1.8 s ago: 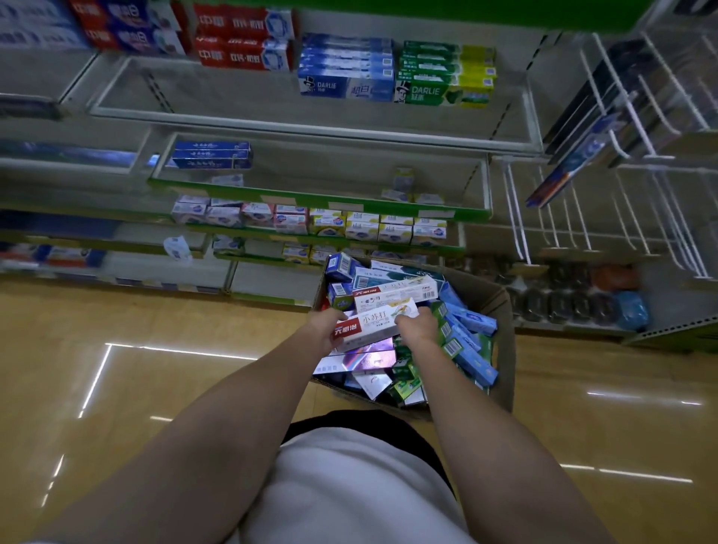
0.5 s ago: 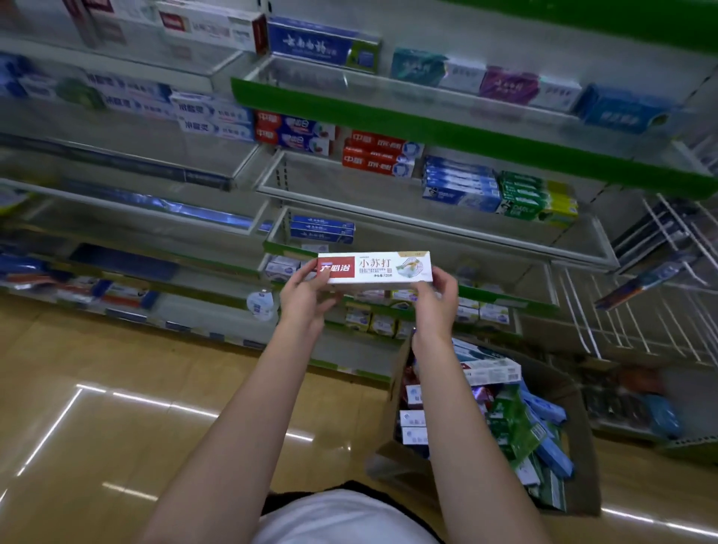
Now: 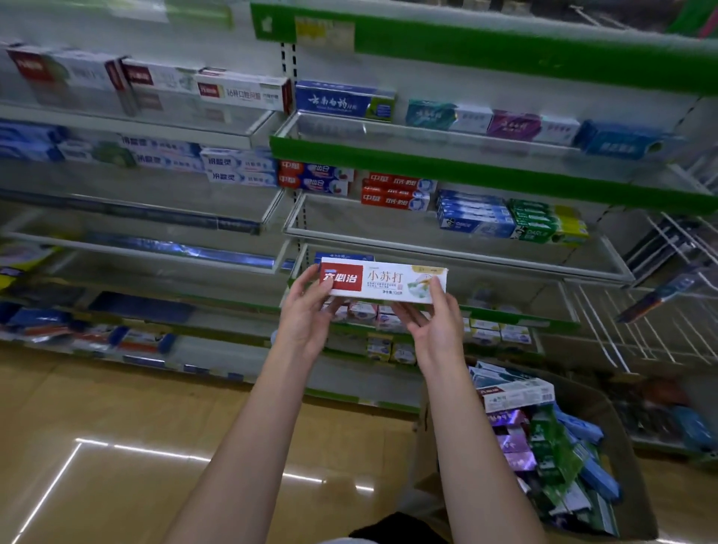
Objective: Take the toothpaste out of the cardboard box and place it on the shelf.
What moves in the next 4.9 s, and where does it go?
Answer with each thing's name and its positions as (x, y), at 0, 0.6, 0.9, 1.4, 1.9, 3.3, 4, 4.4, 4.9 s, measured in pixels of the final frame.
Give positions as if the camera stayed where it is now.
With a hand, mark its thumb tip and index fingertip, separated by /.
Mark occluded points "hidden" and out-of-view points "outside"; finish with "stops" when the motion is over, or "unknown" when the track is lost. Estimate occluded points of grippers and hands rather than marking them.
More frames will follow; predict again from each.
white and red toothpaste box: (383, 280) (464, 332) (491, 355) (492, 362) (483, 369) (425, 306) (356, 273) (323, 281) (243, 268)
white and red toothpaste box: (514, 395) (514, 395) (514, 395) (518, 395) (515, 402) (459, 318) (391, 288) (361, 296) (290, 281)
left hand: (334, 283)/(323, 269) (447, 327)/(437, 323) (478, 354)/(471, 353) (486, 362)/(479, 364) (481, 376)/(471, 376) (423, 347)/(415, 337) (373, 307)/(357, 292) (316, 294)/(323, 300) (239, 282)/(246, 289)
right hand: (429, 284)/(423, 286) (500, 347)/(492, 350) (533, 387)/(522, 389) (530, 392)/(525, 385) (515, 393)/(513, 394) (459, 312)/(454, 309) (392, 273)/(405, 266) (354, 280)/(371, 274) (278, 263)/(297, 254)

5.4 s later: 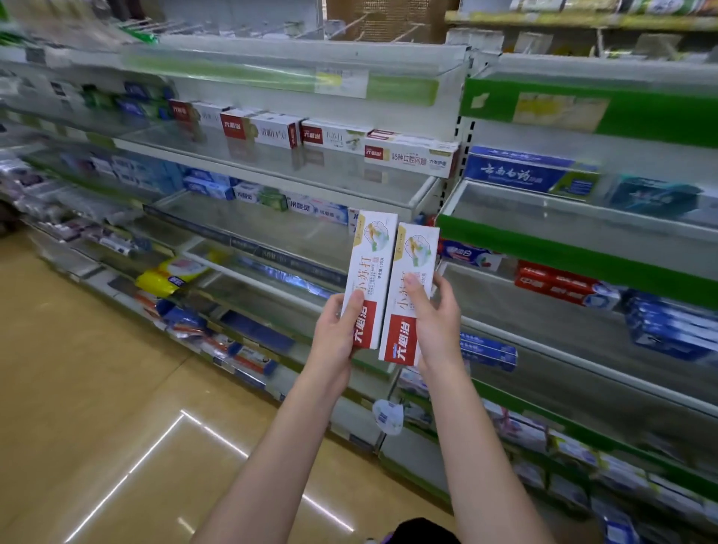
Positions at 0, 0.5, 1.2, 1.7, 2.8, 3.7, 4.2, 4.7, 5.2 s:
white and red toothpaste box: (369, 278) (336, 210) (283, 137) (306, 145) (298, 147) (299, 136) (306, 135) (309, 137) (314, 136)
white and red toothpaste box: (408, 294) (369, 219) (300, 145) (327, 145) (321, 152) (303, 156) (299, 147) (301, 147) (305, 147)
left hand: (362, 291)/(364, 298) (329, 215)/(329, 225) (268, 133)/(270, 148) (293, 148)/(296, 139) (286, 151)/(272, 140) (282, 145)/(282, 131) (281, 150)/(281, 127) (281, 142)/(277, 130) (289, 149)/(295, 134)
right hand: (407, 278)/(420, 272) (367, 204)/(378, 207) (299, 128)/(311, 146) (332, 134)/(334, 151) (320, 134)/(343, 154) (311, 130)/(331, 138) (310, 136)/(319, 134) (293, 133)/(315, 141) (293, 151)/(316, 135)

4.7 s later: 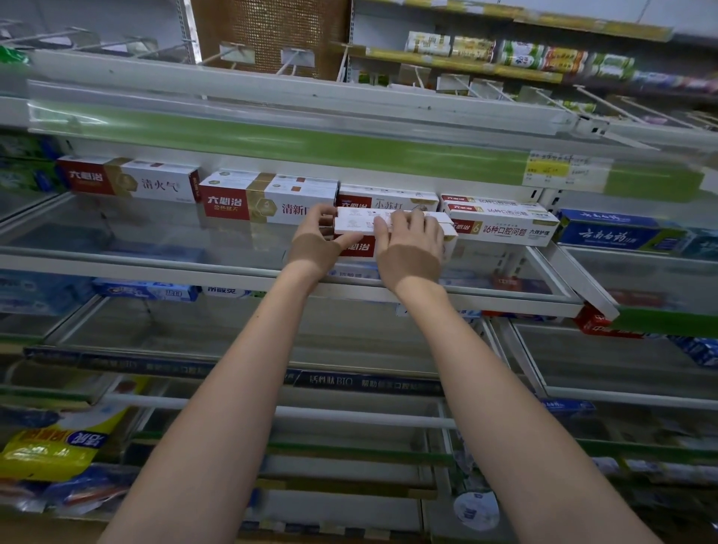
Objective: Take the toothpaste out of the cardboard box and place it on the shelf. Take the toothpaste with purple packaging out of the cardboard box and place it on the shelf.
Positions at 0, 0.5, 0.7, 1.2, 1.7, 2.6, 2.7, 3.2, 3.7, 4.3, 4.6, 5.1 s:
white and red toothpaste box: (390, 218) (392, 215) (392, 216) (391, 215) (389, 211) (389, 199) (388, 198) (390, 201) (388, 203) (388, 203) hidden hidden
white and red toothpaste box: (394, 236) (394, 233) (393, 235) (392, 232) (389, 229) (388, 217) (388, 216) (389, 218) (387, 224) (387, 224) hidden hidden
left hand: (359, 231)/(339, 211) (368, 238)/(366, 214) (371, 236)/(367, 215) (380, 240)/(375, 206) (381, 234)/(375, 207) (384, 222)/(375, 197) (383, 222)/(375, 197) (362, 224)/(372, 196) (461, 241)/(458, 249) (684, 340)/(674, 369) outside outside
right hand: (383, 218)/(396, 222) (375, 240)/(396, 214) (382, 244)/(414, 213) (402, 242)/(409, 210) (402, 234)/(408, 205) (393, 224)/(403, 195) (393, 223)/(403, 194) (399, 229)/(417, 194) (475, 239)/(475, 238) (709, 356)/(698, 380) outside outside

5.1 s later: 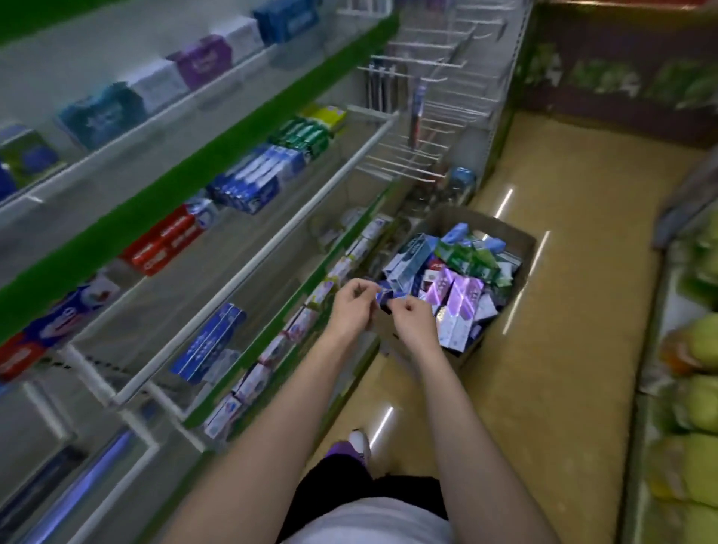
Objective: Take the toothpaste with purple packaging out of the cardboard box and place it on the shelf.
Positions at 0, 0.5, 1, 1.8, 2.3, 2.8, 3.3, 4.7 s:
purple and white toothpaste box: (452, 311) (452, 311) (452, 311) (454, 313) (462, 302) (438, 268) (387, 231) (249, 213)
purple and white toothpaste box: (466, 314) (466, 314) (466, 314) (468, 313) (474, 307) (455, 270) (409, 234) (276, 191)
left hand: (372, 290)/(378, 294) (425, 275)/(427, 280) (456, 267)/(456, 272) (464, 307)/(448, 310) (479, 308)/(461, 302) (447, 257)/(434, 260) (386, 213)/(382, 221) (258, 178)/(248, 178)
right hand: (389, 301)/(397, 316) (448, 297)/(449, 297) (481, 287)/(488, 289) (464, 295)/(470, 300) (473, 307)/(469, 301) (444, 254)/(442, 257) (392, 198)/(389, 217) (253, 175)/(247, 162)

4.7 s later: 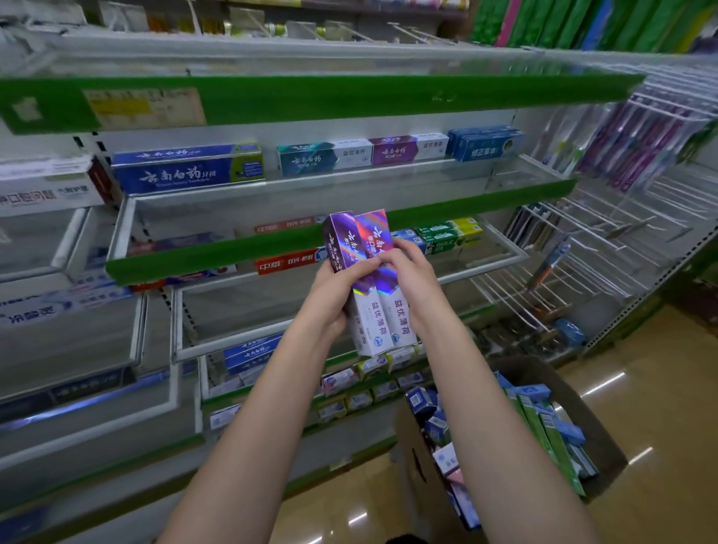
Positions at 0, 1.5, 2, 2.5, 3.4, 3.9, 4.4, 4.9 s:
purple and white toothpaste box: (358, 284) (351, 186) (357, 187) (369, 186) (422, 180) (421, 169) (420, 167) (428, 165)
purple and white toothpaste box: (388, 278) (401, 177) (419, 168) (420, 165) (418, 162) (416, 155) (415, 154) (422, 152)
left hand: (381, 263)/(373, 256) (360, 147)/(332, 161) (356, 148)/(346, 159) (332, 155)/(311, 162) (401, 192)/(373, 161) (403, 184)/(375, 162) (391, 184)/(374, 172) (389, 175)/(384, 170)
right hand: (378, 257)/(380, 245) (383, 177)/(380, 162) (418, 156)/(418, 143) (428, 159)/(429, 155) (440, 188)/(454, 166) (442, 173)/(464, 153) (446, 172)/(474, 154) (448, 168)/(468, 157)

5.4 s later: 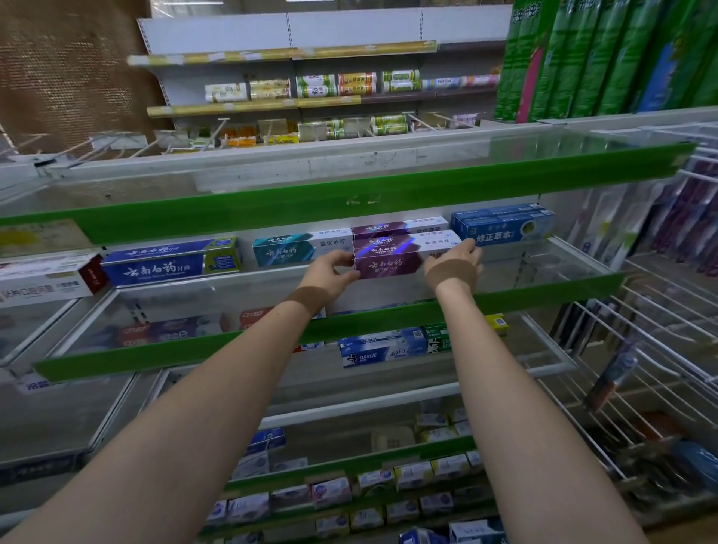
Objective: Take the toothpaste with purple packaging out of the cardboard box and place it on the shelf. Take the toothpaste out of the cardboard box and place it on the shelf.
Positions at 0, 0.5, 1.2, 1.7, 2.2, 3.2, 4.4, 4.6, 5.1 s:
left hand: (358, 271)/(357, 257) (356, 265)/(351, 260) (367, 253)/(358, 259) (366, 254)/(355, 268) (366, 264)/(359, 280) (341, 423)/(325, 441) outside outside outside
right hand: (434, 258)/(467, 244) (434, 256)/(458, 250) (424, 257)/(447, 250) (422, 259)/(451, 245) (425, 255)/(433, 258) (384, 455)/(383, 459) outside outside outside

